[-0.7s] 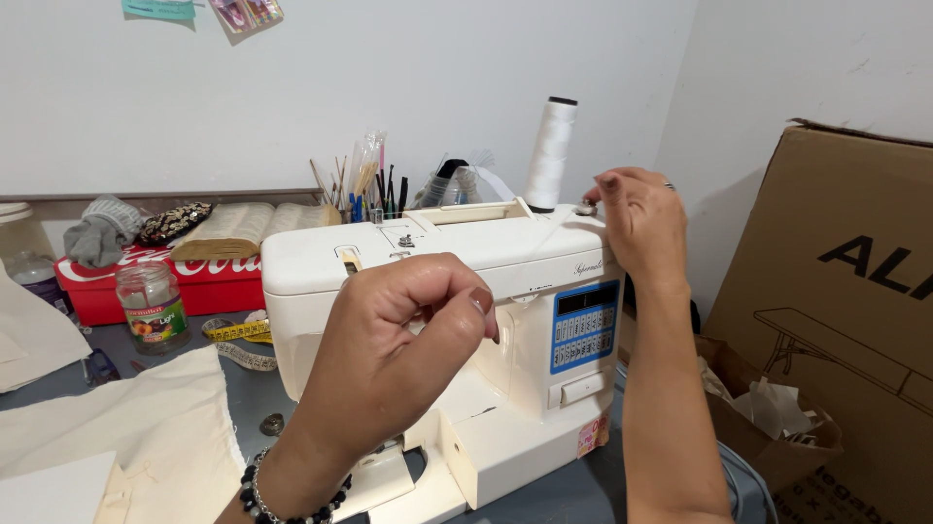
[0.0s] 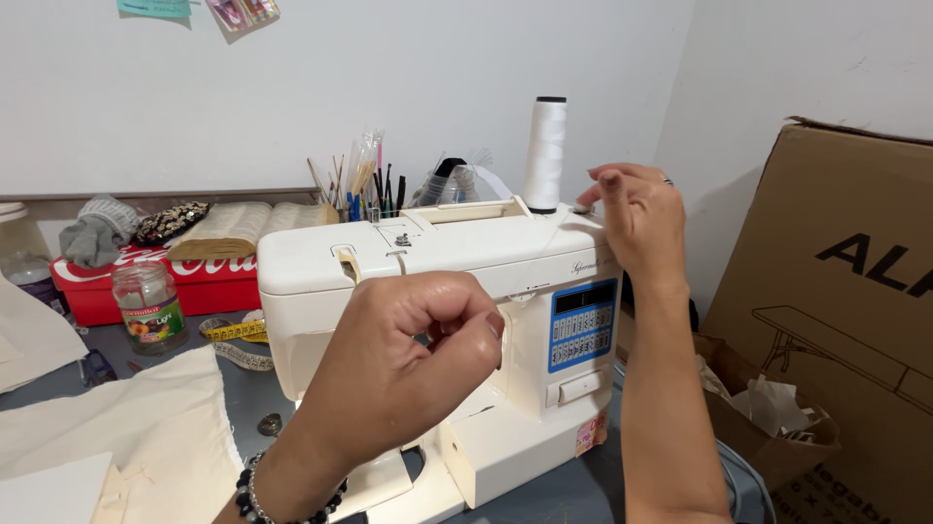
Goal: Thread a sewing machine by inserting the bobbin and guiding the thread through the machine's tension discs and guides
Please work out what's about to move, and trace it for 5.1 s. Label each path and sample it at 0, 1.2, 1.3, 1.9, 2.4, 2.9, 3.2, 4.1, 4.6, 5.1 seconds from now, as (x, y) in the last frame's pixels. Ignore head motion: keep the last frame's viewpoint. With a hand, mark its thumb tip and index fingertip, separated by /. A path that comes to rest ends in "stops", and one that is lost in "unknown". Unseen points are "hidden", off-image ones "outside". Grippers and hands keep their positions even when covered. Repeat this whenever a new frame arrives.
left hand: (490, 323)/(487, 367) (487, 350)/(494, 384) (487, 348)/(494, 382) (488, 351)/(496, 385) (491, 355)/(496, 388) (489, 355)/(496, 389) (491, 362)/(497, 394) (492, 362)/(496, 395) (496, 371)/(496, 400) (501, 375)/(490, 406)

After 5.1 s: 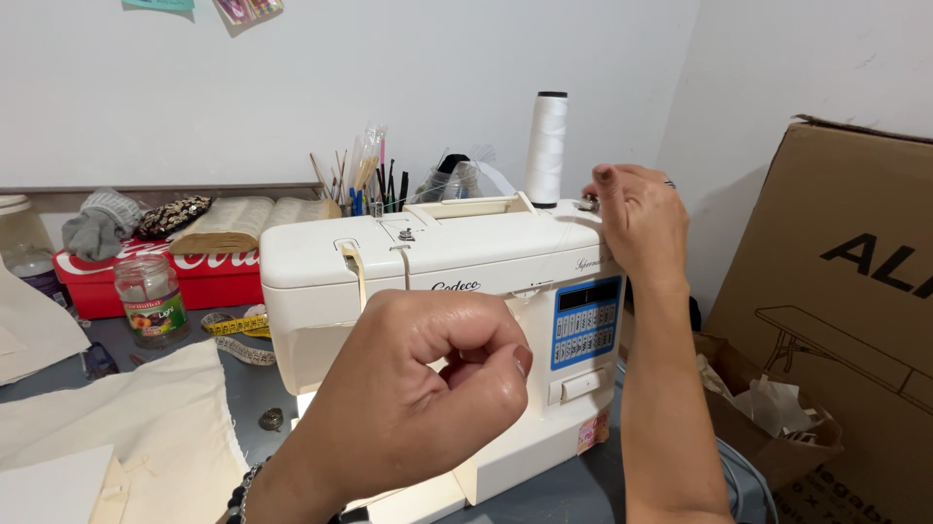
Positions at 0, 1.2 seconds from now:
left hand: (507, 372)/(495, 403) (505, 388)/(504, 420)

